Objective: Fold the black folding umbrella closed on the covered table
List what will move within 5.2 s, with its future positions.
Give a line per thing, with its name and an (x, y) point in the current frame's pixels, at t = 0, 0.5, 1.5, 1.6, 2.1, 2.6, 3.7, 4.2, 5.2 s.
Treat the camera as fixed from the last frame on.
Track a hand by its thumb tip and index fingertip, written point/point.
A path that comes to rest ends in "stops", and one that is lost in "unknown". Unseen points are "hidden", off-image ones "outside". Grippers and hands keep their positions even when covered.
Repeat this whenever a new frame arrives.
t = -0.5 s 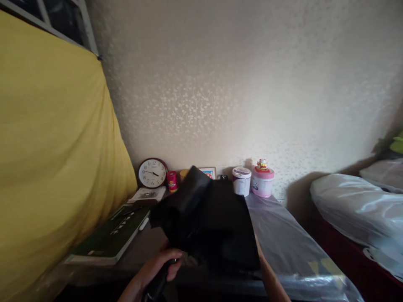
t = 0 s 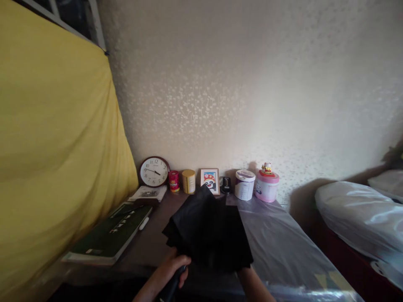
black folding umbrella: (205, 232) (207, 232) (214, 241) (214, 242) (211, 242) (210, 240) (206, 243) (208, 244) (202, 243)
left hand: (191, 256)/(188, 263) (199, 263)/(201, 244) (194, 275)/(197, 242) (194, 272)/(197, 243) (198, 278)/(198, 252) (196, 275)/(208, 244) (191, 276)/(201, 246) (191, 277)/(199, 245) (191, 278)/(198, 246)

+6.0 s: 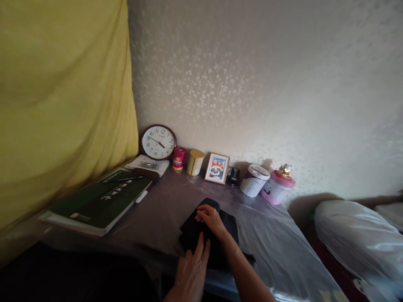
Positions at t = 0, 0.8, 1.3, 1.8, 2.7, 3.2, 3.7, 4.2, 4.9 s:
left hand: (197, 265)/(209, 240) (194, 260)/(202, 242) (190, 263)/(200, 239) (192, 263)/(201, 236) (192, 259)/(201, 237) (192, 257)/(200, 236) (193, 260)/(199, 242) (207, 255)/(209, 234) (196, 253)/(202, 232)
right hand: (198, 211)/(196, 210) (201, 218)/(196, 216) (210, 200)/(206, 202) (240, 227)/(236, 232) (234, 219)/(232, 223) (214, 202)/(212, 205) (204, 205)/(206, 202) (198, 213)/(194, 212) (206, 206)/(200, 206)

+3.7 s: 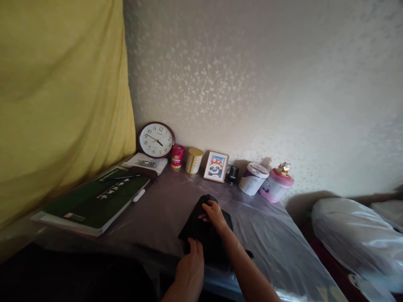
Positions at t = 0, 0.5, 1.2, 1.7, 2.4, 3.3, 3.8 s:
left hand: (192, 259)/(197, 241) (206, 255)/(208, 233) (195, 252)/(201, 231) (193, 259)/(201, 232) (195, 254)/(198, 229) (191, 258)/(197, 238) (192, 259)/(192, 238)
right hand: (203, 204)/(204, 201) (197, 211)/(193, 211) (205, 205)/(199, 205) (231, 204)/(227, 206) (229, 214)/(228, 222) (204, 200)/(204, 197) (196, 213)/(190, 211)

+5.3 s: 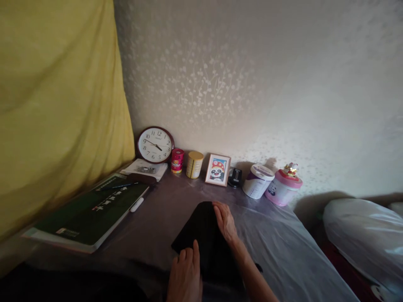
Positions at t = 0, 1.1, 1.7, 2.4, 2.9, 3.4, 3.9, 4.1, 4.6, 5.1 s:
black folding umbrella: (205, 239) (217, 242) (211, 246) (214, 244) (213, 242) (211, 243) (206, 243) (207, 243) (206, 239) (205, 240)
left hand: (193, 274)/(197, 241) (183, 277)/(190, 233) (183, 274)/(195, 243) (192, 280)/(192, 245) (192, 280)/(191, 245) (191, 281)/(193, 245) (191, 279)/(194, 254) (191, 286)/(206, 251) (188, 272)/(205, 247) (188, 272)/(203, 248)

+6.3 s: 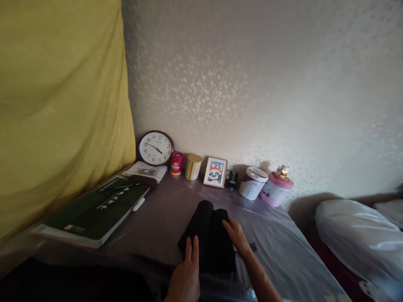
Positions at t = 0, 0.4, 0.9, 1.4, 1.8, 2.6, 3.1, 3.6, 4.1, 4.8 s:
left hand: (184, 276)/(197, 239) (185, 276)/(195, 239) (188, 270)/(190, 245) (198, 265)/(203, 242) (190, 262)/(199, 240) (185, 263)/(195, 238) (187, 267)/(193, 237) (187, 267)/(192, 237) (184, 270)/(193, 242) (192, 265)/(201, 240)
right hand: (223, 219)/(222, 224) (207, 207)/(205, 209) (196, 211)/(194, 210) (192, 220)/(187, 222) (198, 224)/(192, 223) (223, 207)/(219, 211) (227, 221)/(224, 226) (222, 218)/(219, 220) (202, 206)/(202, 204) (193, 217)/(189, 215)

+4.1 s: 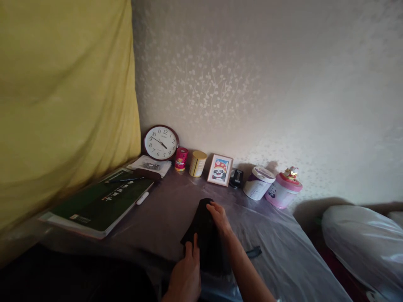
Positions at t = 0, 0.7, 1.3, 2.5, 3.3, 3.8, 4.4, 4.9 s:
left hand: (186, 268)/(196, 240) (195, 264)/(204, 238) (189, 266)/(199, 239) (192, 268)/(194, 233) (188, 269)/(193, 234) (189, 269)/(193, 234) (189, 267)/(196, 233) (187, 266)/(193, 236)
right hand: (206, 204)/(206, 202) (197, 215)/(193, 212) (203, 221)/(196, 219) (224, 220)/(221, 225) (212, 208)/(210, 211) (204, 214)/(204, 207) (194, 219)/(189, 215) (203, 229)/(196, 223)

